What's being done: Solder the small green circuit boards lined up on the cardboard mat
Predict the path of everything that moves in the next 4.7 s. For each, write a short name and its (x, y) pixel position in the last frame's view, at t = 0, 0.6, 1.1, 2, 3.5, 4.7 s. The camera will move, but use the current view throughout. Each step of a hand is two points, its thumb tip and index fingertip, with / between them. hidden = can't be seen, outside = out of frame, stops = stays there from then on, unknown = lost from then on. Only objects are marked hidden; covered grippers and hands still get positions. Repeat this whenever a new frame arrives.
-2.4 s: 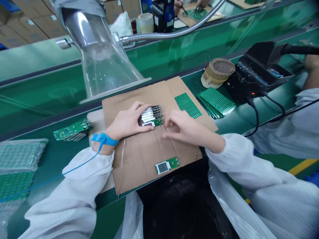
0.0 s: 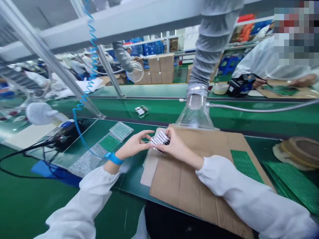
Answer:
bunch of small green circuit boards: (160, 138) (192, 153) (195, 157) (195, 161) (192, 158) (182, 159)
left hand: (156, 144)/(155, 135) (189, 142)/(188, 149) (194, 147)/(194, 148) (193, 150)/(190, 150) (187, 158)/(185, 148) (171, 154)/(170, 147)
right hand: (155, 145)/(164, 136) (198, 149)/(202, 155) (200, 154)/(204, 154) (200, 165)/(196, 154) (196, 162)/(194, 151) (192, 161)/(191, 150)

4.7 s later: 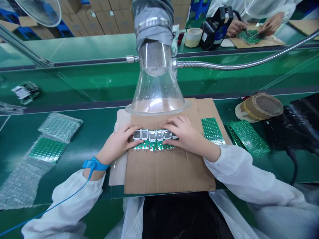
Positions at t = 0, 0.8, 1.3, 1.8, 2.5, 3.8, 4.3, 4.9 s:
bunch of small green circuit boards: (155, 140) (161, 136) (164, 139) stops
black soldering iron: outside outside outside outside (230, 174) (232, 176) (222, 173) (219, 172)
left hand: (141, 139)/(140, 129) (174, 154)/(168, 162) (158, 133)/(155, 134) (162, 135)/(159, 138) (164, 138)/(163, 141) stops
right hand: (164, 141)/(163, 128) (179, 158)/(182, 161) outside (301, 159)/(284, 149) (214, 160)/(218, 160) (212, 161)/(216, 161) (204, 160)/(208, 159) (202, 159)/(205, 159)

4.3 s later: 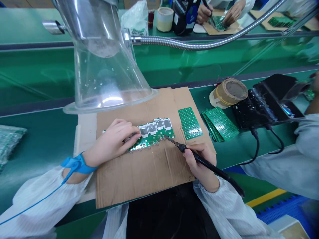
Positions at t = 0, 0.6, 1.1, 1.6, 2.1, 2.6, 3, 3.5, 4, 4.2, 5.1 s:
black soldering iron: (200, 159) (196, 161) (192, 167) (185, 169) (184, 172) (175, 176) (170, 175) (163, 178) (157, 181) (154, 181) (142, 180)
thin solder wire: (148, 136) (147, 136) (143, 139) (145, 140) (144, 140) (144, 141) (137, 142) (141, 143) (138, 144) (139, 144) (127, 144)
left hand: (139, 135)/(138, 137) (138, 135)/(137, 137) (133, 139)/(132, 141) (135, 140)/(135, 142) (133, 139)/(132, 142) (135, 142)/(136, 143) (127, 142)/(127, 144) (132, 144)/(133, 146) (130, 144)/(131, 145) (131, 145)/(132, 146) (121, 143)/(121, 145)
right hand: (183, 150)/(186, 149) (180, 150)/(183, 149) (180, 153)/(184, 153) (177, 154)/(180, 155) (177, 155)/(180, 155) (172, 156)/(175, 159) (171, 157)/(174, 156) (167, 158)/(171, 159) (165, 158)/(168, 159) (164, 159)/(167, 159) (159, 160)/(162, 159)

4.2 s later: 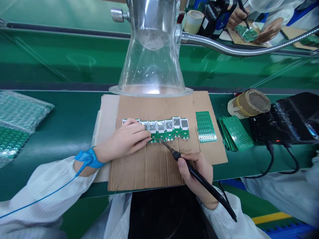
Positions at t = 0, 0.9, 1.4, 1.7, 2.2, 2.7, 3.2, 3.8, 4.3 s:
black soldering iron: (194, 173) (189, 172) (188, 175) (185, 174) (185, 174) (178, 172) (177, 173) (177, 173) (174, 172)
thin solder wire: (156, 139) (145, 136) (148, 139) (145, 137) (142, 135) (137, 137) (139, 139) (131, 134) (136, 138)
left hand: (149, 138)/(148, 140) (140, 134)/(139, 137) (141, 137)/(142, 140) (140, 135)/(140, 137) (133, 133)/(137, 135) (132, 136)/(131, 137) (133, 138)/(131, 139) (124, 134)/(124, 135) (129, 137)/(129, 140)
right hand: (179, 158)/(182, 158) (174, 158)/(176, 157) (174, 160)/(176, 160) (170, 159)/(173, 159) (170, 160)/(172, 159) (164, 158)/(166, 158) (162, 160)/(164, 159) (161, 158)/(164, 157) (159, 159)/(161, 157)

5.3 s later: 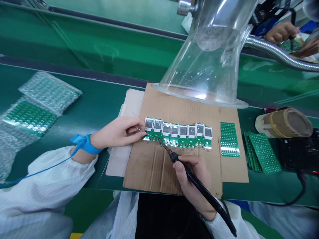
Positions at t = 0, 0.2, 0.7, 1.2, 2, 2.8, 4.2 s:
black soldering iron: (192, 179) (192, 180) (192, 181) (188, 179) (188, 179) (181, 177) (175, 179)
thin solder wire: (148, 134) (150, 136) (150, 137) (148, 136) (147, 136) (138, 132) (137, 132)
left hand: (144, 133)/(142, 133) (145, 134)/(143, 135) (144, 135)/(142, 135) (143, 134)/(141, 135) (138, 133)/(139, 135) (137, 132)/(133, 133) (136, 133)/(133, 134)
right hand: (175, 162)/(179, 160) (175, 163)/(178, 161) (174, 164)/(178, 161) (170, 163)/(174, 160) (171, 164)/(175, 160) (165, 163)/(168, 159) (159, 163)/(161, 159)

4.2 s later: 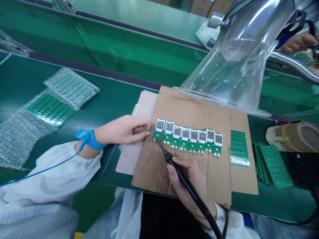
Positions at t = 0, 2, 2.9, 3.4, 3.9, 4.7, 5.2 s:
bunch of small green circuit boards: (188, 139) (133, 148) (179, 124) (186, 127) stops
black soldering iron: (186, 184) (212, 175) (247, 174) outside (249, 183) (237, 191) (236, 190)
thin solder wire: (149, 133) hidden (115, 181) (164, 157) (179, 137) (181, 151) (182, 152)
brown cardboard mat: (186, 146) (143, 154) (185, 127) (198, 126) stops
left hand: (148, 134)/(145, 134) (100, 117)/(91, 123) (133, 135)/(122, 134) (185, 124)/(173, 127) (180, 133)/(174, 135) (178, 150)/(174, 152) (178, 151)/(172, 154)
right hand: (170, 166)/(173, 162) (195, 185)/(198, 163) (227, 165)/(234, 156) outside (230, 169)/(235, 167) (212, 174)/(218, 174) (211, 174)/(218, 174)

